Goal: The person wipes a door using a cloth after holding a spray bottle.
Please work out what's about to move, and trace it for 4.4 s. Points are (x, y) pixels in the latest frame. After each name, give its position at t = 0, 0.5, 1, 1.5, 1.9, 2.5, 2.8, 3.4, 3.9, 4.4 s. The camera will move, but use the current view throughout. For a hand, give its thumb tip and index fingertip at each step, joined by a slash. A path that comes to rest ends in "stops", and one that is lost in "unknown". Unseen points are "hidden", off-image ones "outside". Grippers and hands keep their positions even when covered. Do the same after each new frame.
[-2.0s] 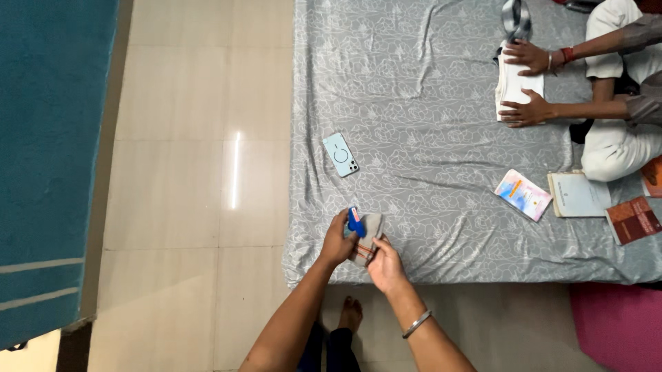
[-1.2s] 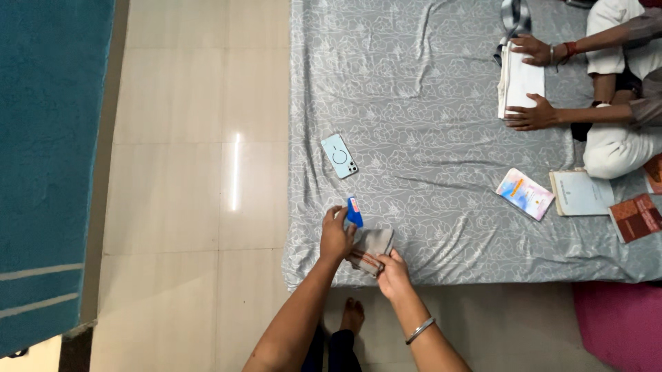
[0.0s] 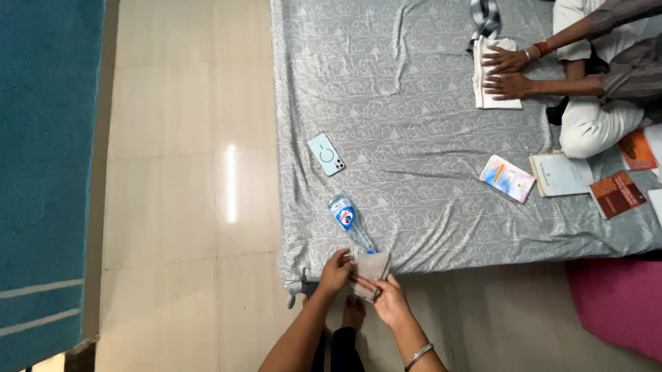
folded grey cloth with orange stripes: (369, 275) (357, 272) (378, 301) (451, 371) outside outside outside outside outside outside
left hand: (355, 260)/(351, 245) (330, 260)/(359, 258) (340, 286)/(380, 282) (414, 343)/(464, 355) outside outside outside outside outside outside
right hand: (375, 277)/(375, 266) (375, 278)/(368, 261) (422, 320)/(413, 293) outside/(484, 356) outside outside outside outside outside outside

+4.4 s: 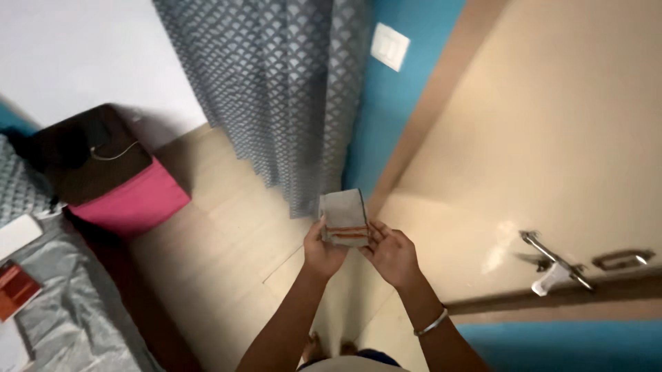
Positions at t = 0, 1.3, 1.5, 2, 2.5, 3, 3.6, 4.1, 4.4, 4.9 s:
folded grey cloth with orange stripes: (344, 218) (431, 168) (444, 143) (458, 125) (482, 60) (498, 52) (545, 26) (556, 33) (545, 50) (532, 48)
left hand: (322, 217)/(339, 205) (422, 174)/(439, 168) (427, 140)/(438, 131) (444, 124)/(453, 118) (486, 72)/(467, 56) (498, 57)/(480, 42) (577, 58)/(564, 8) (602, 74)/(581, 21) (579, 90)/(570, 43) (574, 79)/(549, 34)
right hand: (390, 228)/(371, 221) (493, 220)/(475, 205) (518, 219)/(495, 204) (548, 206)/(532, 190) (657, 168)/outside outside (638, 164)/outside (640, 168)/outside (638, 168)/outside (645, 171)/outside

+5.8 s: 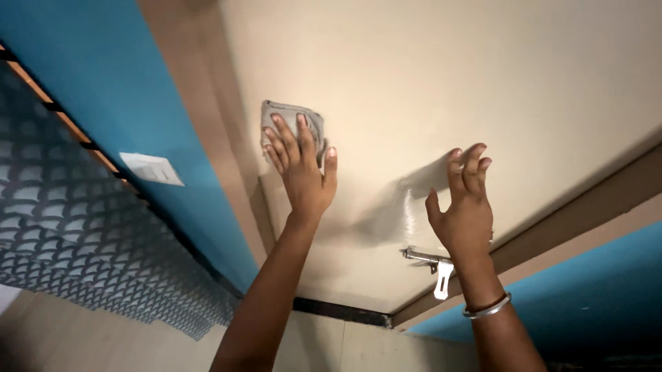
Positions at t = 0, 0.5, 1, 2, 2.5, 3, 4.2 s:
folded grey cloth with orange stripes: (293, 134) (307, 143) (303, 133) (313, 129) (320, 125) (325, 91) (412, 16)
left hand: (332, 149)/(300, 117) (339, 163)/(320, 131) (348, 154)/(315, 118) (350, 151)/(323, 117) (367, 145)/(332, 108) (367, 112)/(338, 69) (448, 57)/outside
right hand: (432, 192)/(454, 149) (430, 190)/(457, 145) (431, 193)/(457, 147) (439, 190)/(466, 144) (437, 193)/(469, 150) (447, 189)/(484, 147) (479, 169)/(532, 125)

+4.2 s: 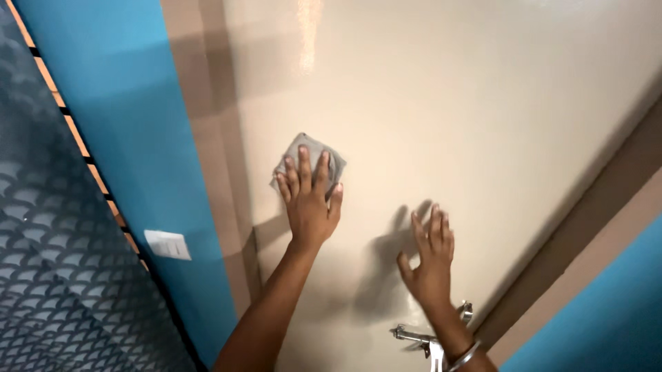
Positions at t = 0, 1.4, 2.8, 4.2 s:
folded grey cloth with orange stripes: (308, 169) (330, 125) (430, 136) (579, 178)
left hand: (340, 186)/(326, 153) (366, 144)/(333, 104) (443, 168)/(464, 131) (596, 209)/(628, 173)
right hand: (401, 254)/(414, 213) (405, 188)/(426, 146) (476, 224)/(524, 180) (518, 251)/(544, 222)

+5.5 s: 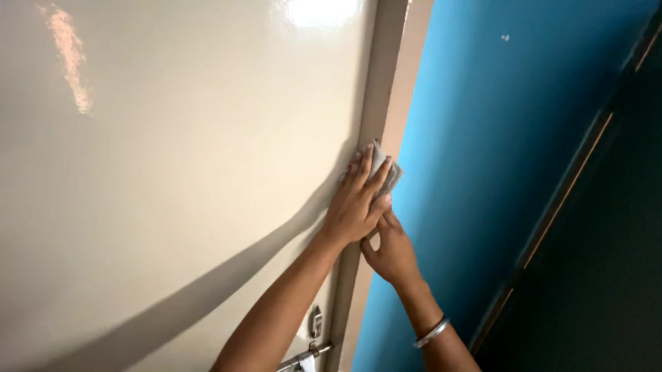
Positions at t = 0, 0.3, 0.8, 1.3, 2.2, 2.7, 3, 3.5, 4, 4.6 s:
folded grey cloth with orange stripes: (372, 174) (372, 185) (373, 177) (373, 173) (366, 186) (308, 186) (313, 196) (304, 225) (282, 239) (276, 243)
left hand: (390, 195)/(390, 158) (386, 205)/(387, 172) (390, 198)/(387, 162) (390, 194)/(386, 159) (383, 209)/(377, 170) (336, 202)/(332, 168) (339, 216)/(329, 182) (325, 244)/(327, 211) (301, 259)/(303, 225) (283, 252)/(299, 229)
right hand: (362, 239)/(368, 206) (362, 235)/(367, 208) (362, 238)/(367, 206) (360, 235)/(368, 206) (364, 242)/(370, 209) (360, 264)/(370, 216) (360, 268)/(372, 220) (360, 271)/(370, 225) (364, 264)/(365, 226) (358, 269)/(361, 230)

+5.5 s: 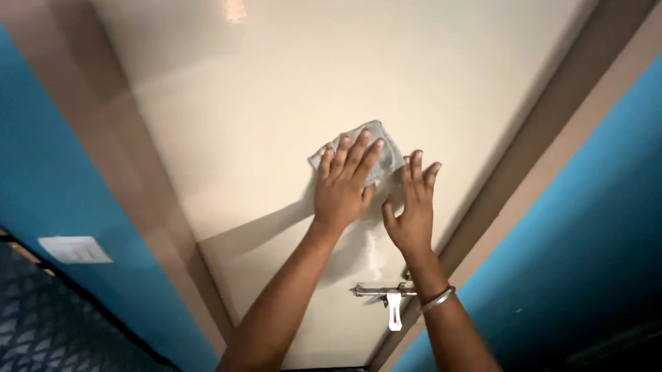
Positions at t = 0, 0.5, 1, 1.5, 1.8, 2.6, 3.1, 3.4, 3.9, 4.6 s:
folded grey cloth with orange stripes: (357, 157) (359, 163) (367, 161) (385, 116) (404, 54) outside outside outside outside (473, 1)
left hand: (371, 182)/(378, 142) (376, 185)/(376, 149) (384, 181)/(385, 145) (404, 142)/(407, 96) (420, 89)/(435, 30) (435, 31)/outside (460, 34)/outside (478, 21)/outside (484, 20)/outside (488, 40)/outside
right hand: (388, 199)/(406, 160) (390, 192)/(403, 156) (393, 191)/(409, 158) (394, 174)/(421, 139) (409, 144)/(438, 97) (431, 66)/outside (449, 76)/(480, 8) (466, 63)/outside (469, 76)/(510, 9) (457, 84)/(507, 15)

